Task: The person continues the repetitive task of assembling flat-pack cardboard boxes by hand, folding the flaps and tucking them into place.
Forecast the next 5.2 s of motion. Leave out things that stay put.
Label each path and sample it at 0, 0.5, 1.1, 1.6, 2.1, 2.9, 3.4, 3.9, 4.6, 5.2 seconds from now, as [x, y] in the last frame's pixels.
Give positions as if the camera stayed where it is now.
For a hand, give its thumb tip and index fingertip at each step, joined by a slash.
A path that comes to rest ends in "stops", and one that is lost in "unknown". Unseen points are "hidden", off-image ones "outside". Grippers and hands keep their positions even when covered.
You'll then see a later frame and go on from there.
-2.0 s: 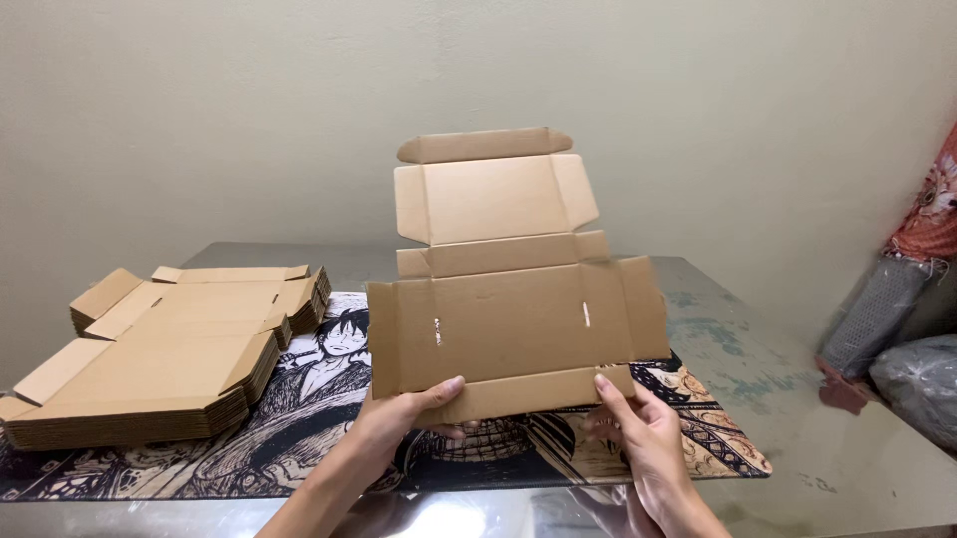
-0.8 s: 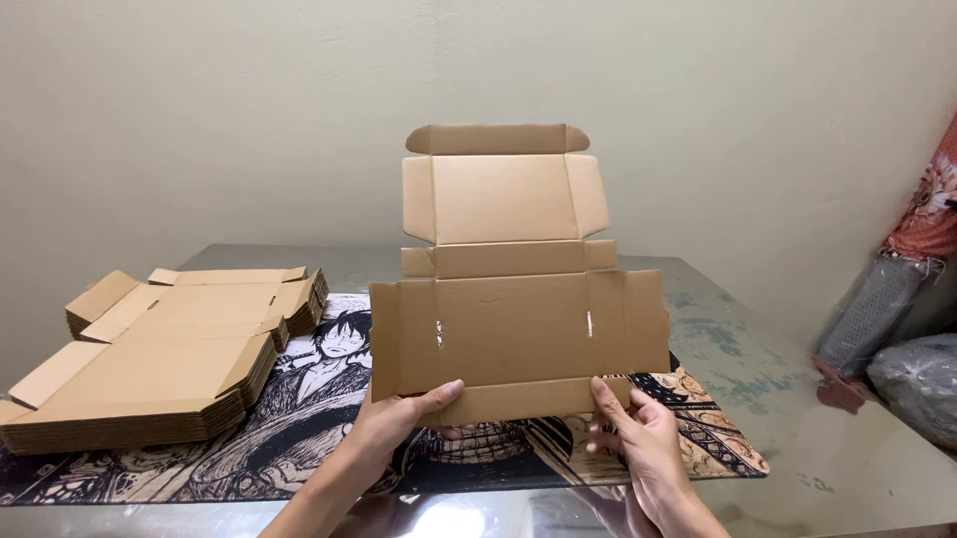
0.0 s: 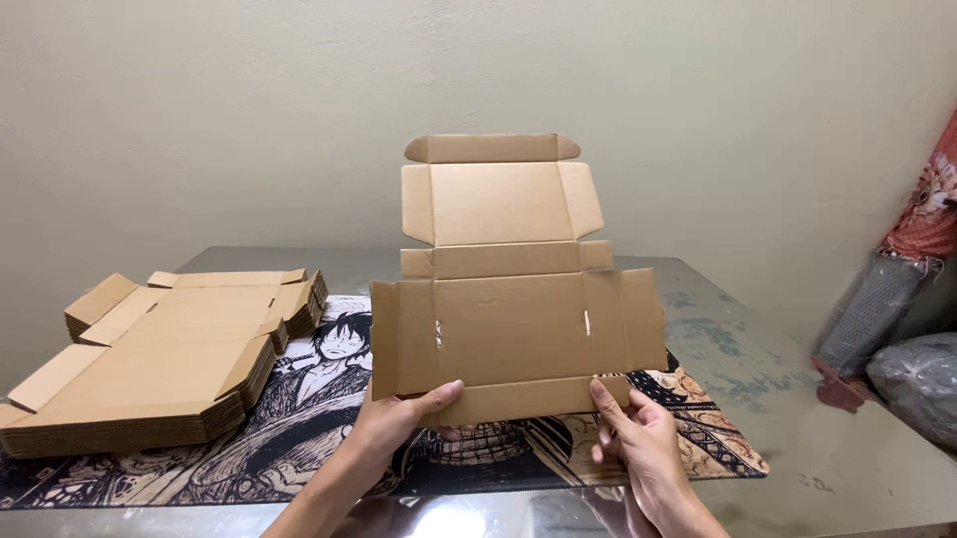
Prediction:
left hand: [460, 389]/[449, 360] [459, 386]/[451, 364] [462, 384]/[450, 361] [458, 385]/[448, 360] [462, 392]/[454, 366] [462, 394]/[457, 372] [461, 389]/[454, 365] [471, 399]/[461, 381] [460, 391]/[448, 361] [462, 394]/[451, 361]
right hand: [593, 388]/[616, 403] [598, 388]/[600, 407] [599, 383]/[604, 406] [613, 379]/[626, 406] [586, 390]/[596, 406] [597, 387]/[616, 416] [590, 391]/[592, 393] [599, 392]/[611, 412] [596, 386]/[597, 397] [598, 384]/[606, 400]

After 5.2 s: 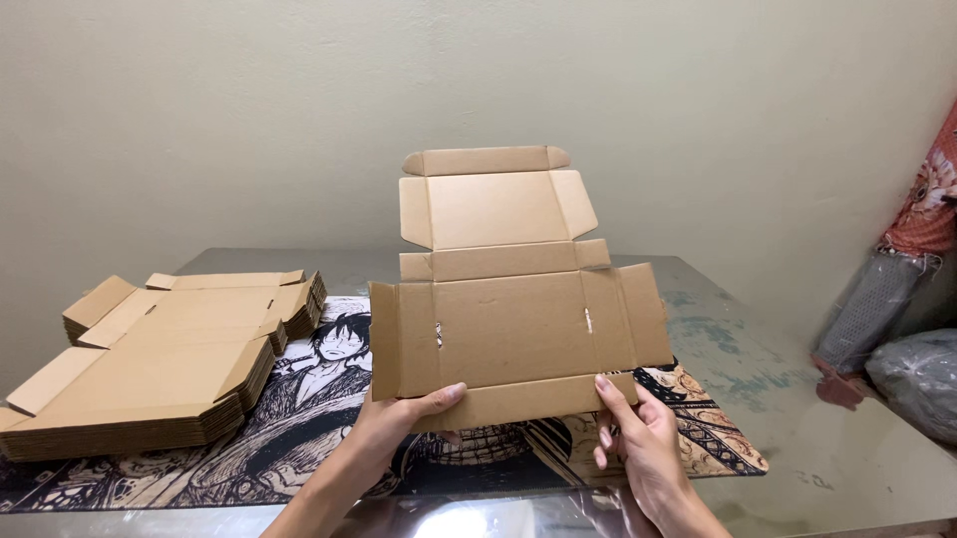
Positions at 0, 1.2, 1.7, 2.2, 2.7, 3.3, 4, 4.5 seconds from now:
flat brown cardboard box blank: [505, 279] [505, 281] [505, 286] [518, 282] [517, 291] [523, 292] [529, 294] [539, 293]
left hand: [461, 392]/[450, 360] [460, 390]/[453, 362] [459, 388]/[452, 361] [463, 396]/[456, 370] [464, 396]/[458, 365] [471, 401]/[465, 373] [473, 395]/[471, 369] [468, 396]/[453, 364]
right hand: [597, 382]/[605, 397] [599, 382]/[596, 417] [597, 382]/[600, 415] [601, 383]/[600, 406] [601, 384]/[599, 412] [593, 389]/[598, 410] [588, 396]/[598, 437] [576, 402]/[583, 406]

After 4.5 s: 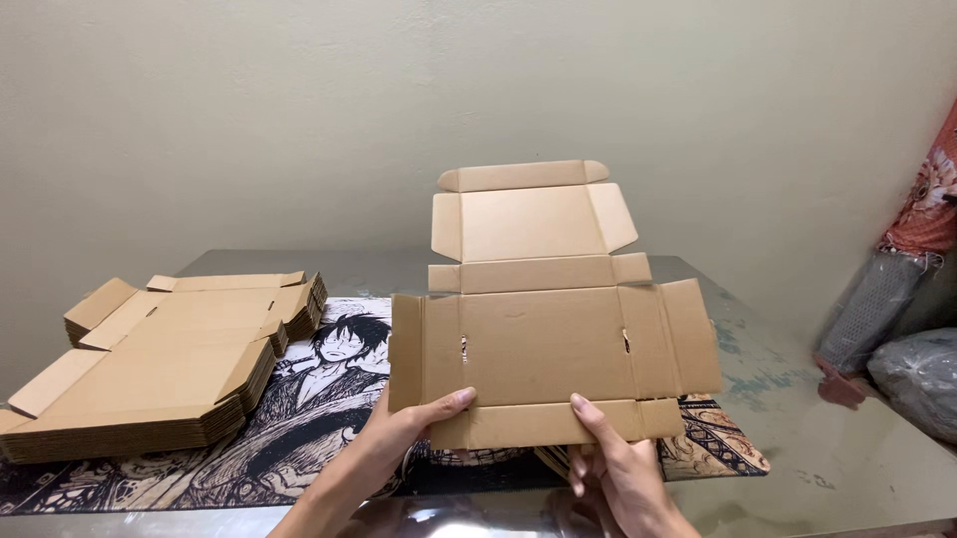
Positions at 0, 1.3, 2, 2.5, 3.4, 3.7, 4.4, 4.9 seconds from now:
flat brown cardboard box blank: [538, 294] [554, 315] [552, 318] [547, 315] [516, 271] [516, 268] [529, 261] [523, 246]
left hand: [468, 397]/[452, 365] [506, 412]/[503, 407] [526, 430]/[528, 423] [519, 422]/[517, 411] [499, 354]/[486, 340] [471, 329]/[453, 338] [487, 332]/[486, 333] [499, 336]/[494, 338]
right hand: [575, 402]/[582, 407] [588, 403]/[596, 423] [571, 409]/[580, 437] [569, 402]/[577, 437] [535, 332]/[550, 335] [537, 329]/[551, 333] [542, 325]/[551, 332] [537, 328]/[541, 336]

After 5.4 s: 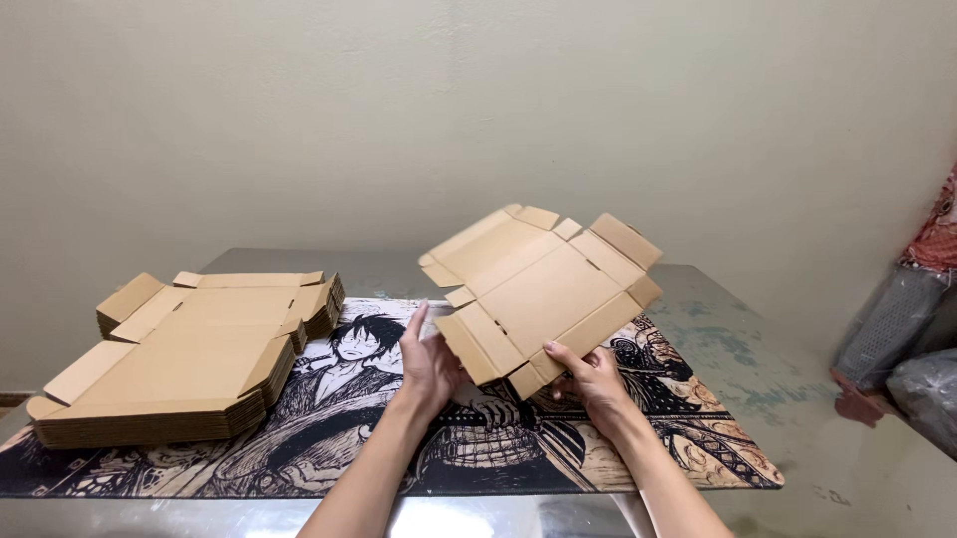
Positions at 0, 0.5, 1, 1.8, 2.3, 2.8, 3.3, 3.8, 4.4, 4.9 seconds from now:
flat brown cardboard box blank: [522, 279] [491, 274] [489, 274] [478, 273] [466, 274] [463, 269] [469, 274] [474, 277] [465, 279] [448, 278]
left hand: [421, 303]/[464, 316] [500, 343]/[502, 338] [505, 317]/[483, 328] [500, 340]/[479, 338] [496, 335]/[469, 332] [500, 339]/[465, 335] [505, 338]/[462, 335] [499, 309]/[489, 328] [511, 342]/[477, 339] [502, 336]/[468, 331]
right hand: [545, 345]/[550, 339] [569, 327]/[568, 331] [575, 329]/[574, 330] [556, 336]/[560, 333] [568, 334]/[563, 345] [555, 339]/[556, 342] [545, 342]/[548, 345] [551, 336]/[555, 336] [544, 341]/[549, 343] [531, 352]/[531, 355]

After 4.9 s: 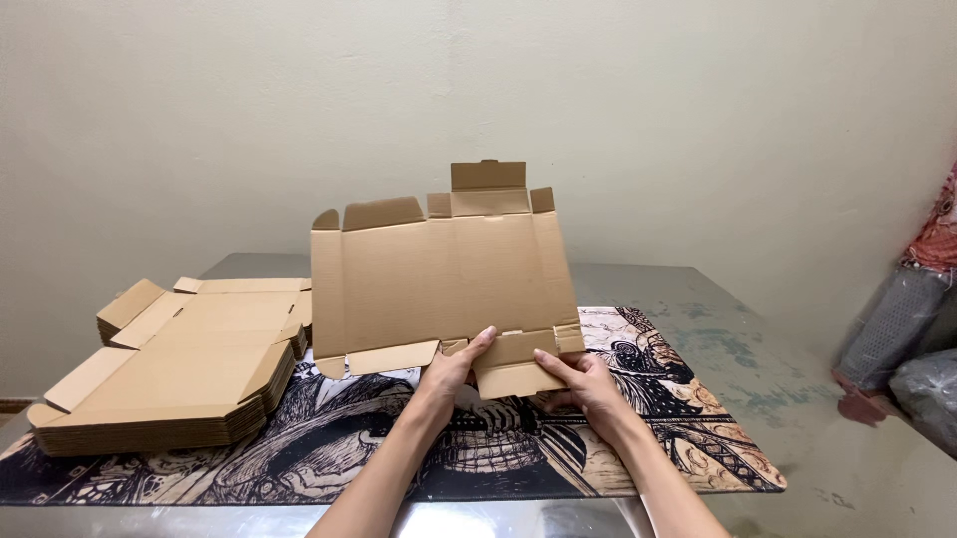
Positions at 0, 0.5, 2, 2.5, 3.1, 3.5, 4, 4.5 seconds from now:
flat brown cardboard box blank: [447, 279] [448, 284] [473, 293] [486, 272] [492, 269] [507, 266] [509, 261] [512, 273]
left hand: [502, 337]/[468, 333] [527, 353]/[484, 335] [464, 315]/[478, 320] [488, 327]/[493, 333] [487, 323]/[485, 327] [479, 323]/[455, 316] [477, 325]/[458, 320] [477, 329]/[450, 323]
right hand: [530, 353]/[530, 356] [542, 351]/[538, 349] [547, 346]/[548, 346] [576, 327]/[574, 338] [561, 339]/[572, 346] [576, 334]/[589, 340] stops

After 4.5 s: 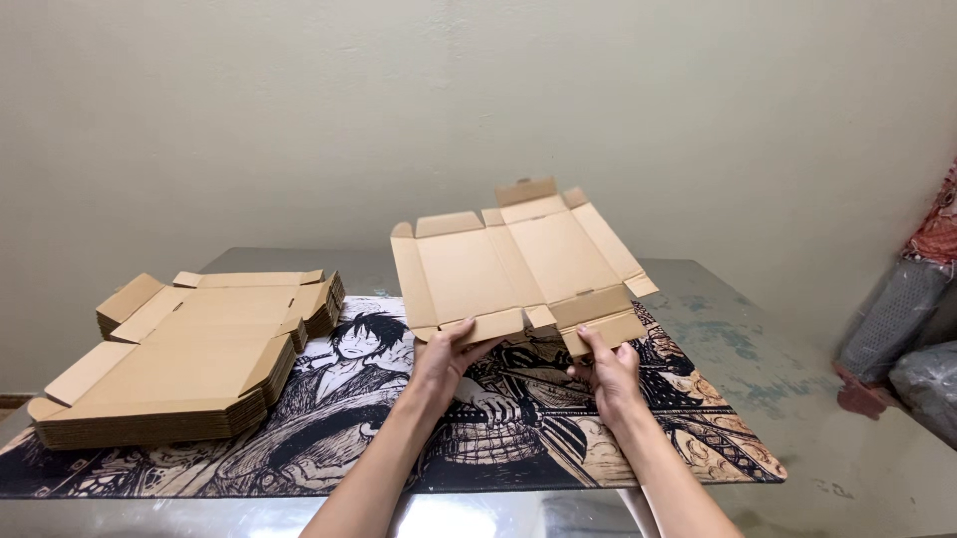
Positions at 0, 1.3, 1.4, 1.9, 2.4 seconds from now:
flat brown cardboard box blank: [513, 267] [557, 262] stops
left hand: [478, 324]/[450, 318] [527, 356]/[508, 340] [528, 359]/[511, 341] stops
right hand: [575, 324]/[588, 334] [582, 322]/[593, 327] [583, 322]/[594, 327] [574, 322]/[580, 327] [559, 329]/[564, 334]

